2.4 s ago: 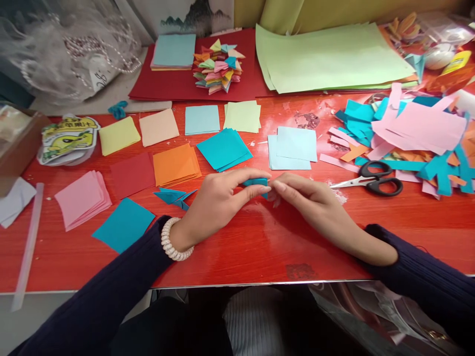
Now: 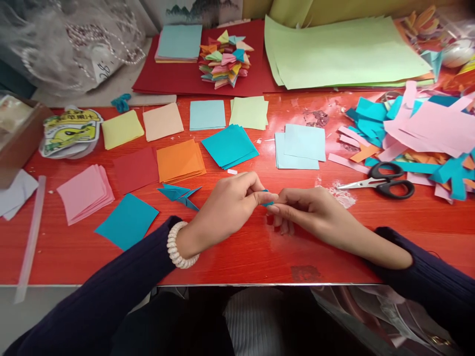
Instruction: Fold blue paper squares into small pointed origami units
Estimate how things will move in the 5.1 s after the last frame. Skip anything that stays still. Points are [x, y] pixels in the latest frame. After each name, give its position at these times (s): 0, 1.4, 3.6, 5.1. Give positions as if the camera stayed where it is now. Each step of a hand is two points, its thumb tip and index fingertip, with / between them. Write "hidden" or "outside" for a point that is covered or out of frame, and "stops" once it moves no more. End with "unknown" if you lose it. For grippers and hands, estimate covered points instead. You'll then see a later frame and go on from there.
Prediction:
small folded blue origami unit: [266, 199] [261, 190] [202, 191] [202, 191]
blue paper square: [127, 222] [127, 222] [197, 225] [260, 195]
left hand: [275, 190]/[261, 202] [275, 188]/[264, 202] [185, 275]/[202, 244] [264, 198]/[265, 181]
right hand: [273, 210]/[278, 220] [275, 206]/[281, 219] [279, 211]/[256, 215] [287, 225]/[268, 216]

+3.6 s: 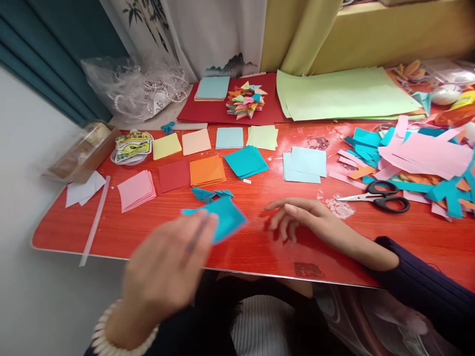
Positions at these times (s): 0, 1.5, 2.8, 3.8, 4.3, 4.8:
blue paper square: [220, 218] [270, 200] [273, 197] stops
left hand: [209, 252]/[225, 227] [273, 203]/[274, 189] [263, 210]/[274, 200] [264, 209]/[274, 198] [264, 209]/[274, 198] [268, 222]/[274, 204]
right hand: [284, 206]/[266, 213] [292, 225]/[276, 215] [301, 214]/[280, 198] [294, 227]/[279, 215] stops

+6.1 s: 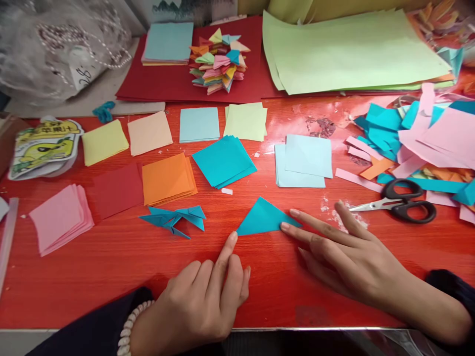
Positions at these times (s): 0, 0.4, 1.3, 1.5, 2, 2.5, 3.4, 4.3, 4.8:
blue paper square: [263, 218] [267, 220] [271, 237] [271, 234] [264, 223] [260, 213] [277, 224] [274, 211] [271, 205]
left hand: [241, 273]/[233, 258] [244, 269]/[242, 257] [252, 242]/[261, 236] [265, 261]/[265, 228] [254, 248]/[258, 236] [247, 237]/[251, 228] [251, 233]/[264, 216] [255, 227]/[268, 210] [254, 223]/[268, 206]

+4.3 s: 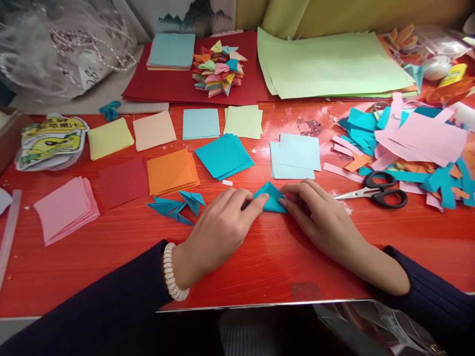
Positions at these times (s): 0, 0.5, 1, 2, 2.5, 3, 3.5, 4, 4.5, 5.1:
blue paper square: [270, 199] [267, 193] [265, 189] [264, 189] [265, 189] [264, 192] [268, 194] [272, 201] [272, 216] [269, 219]
left hand: [254, 213]/[265, 198] [253, 209]/[265, 195] [250, 207]/[264, 190] [250, 209]/[263, 191] [256, 213]/[259, 194] [267, 244]/[272, 217] [257, 244]/[258, 221] [267, 235]/[274, 217] [262, 226]/[262, 209] [258, 219]/[265, 203]
right hand: [284, 200]/[281, 194] [287, 235]/[267, 217] [279, 231]/[264, 206] [279, 232]/[266, 203] [278, 231]/[264, 204] [279, 231]/[265, 206] [302, 221]/[282, 204] [305, 229]/[286, 209] [333, 225]/[324, 210] [306, 216]/[297, 185]

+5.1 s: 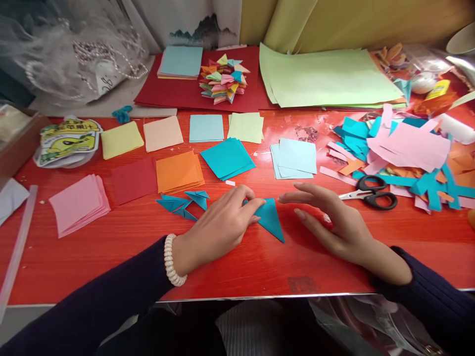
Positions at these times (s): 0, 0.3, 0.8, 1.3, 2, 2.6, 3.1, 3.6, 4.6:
blue paper square: [269, 217] [269, 216] [265, 214] [266, 211] [266, 203] [266, 204] [266, 204] [266, 203] [269, 210]
left hand: [259, 216]/[265, 202] [260, 216]/[265, 201] [246, 214]/[260, 210] [268, 240]/[260, 208] [258, 237]/[267, 221] [261, 240]/[263, 226] [260, 239]/[264, 225] [265, 244]/[264, 229] [257, 233]/[251, 228]
right hand: [303, 214]/[295, 185] [303, 217]/[296, 188] [288, 243]/[275, 216] [289, 231]/[276, 227] [277, 216]/[275, 212] [277, 216]/[279, 206] [295, 241]/[275, 227] [292, 237]/[270, 221] [305, 227]/[289, 209]

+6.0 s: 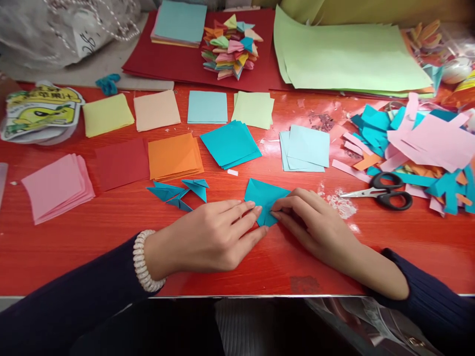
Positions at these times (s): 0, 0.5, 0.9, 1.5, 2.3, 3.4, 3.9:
blue paper square: [266, 201] [265, 201] [268, 201] [269, 201] [278, 212] stops
left hand: [257, 235]/[264, 227] [256, 235]/[262, 227] [254, 235]/[262, 227] [254, 233]/[260, 228] [251, 223]/[261, 221] stops
right hand: [278, 213]/[276, 213] [277, 212]/[276, 212] [294, 238]/[274, 225] [312, 218]/[318, 231] [303, 221]/[285, 204] [290, 230]/[276, 206] [291, 225]/[271, 207]

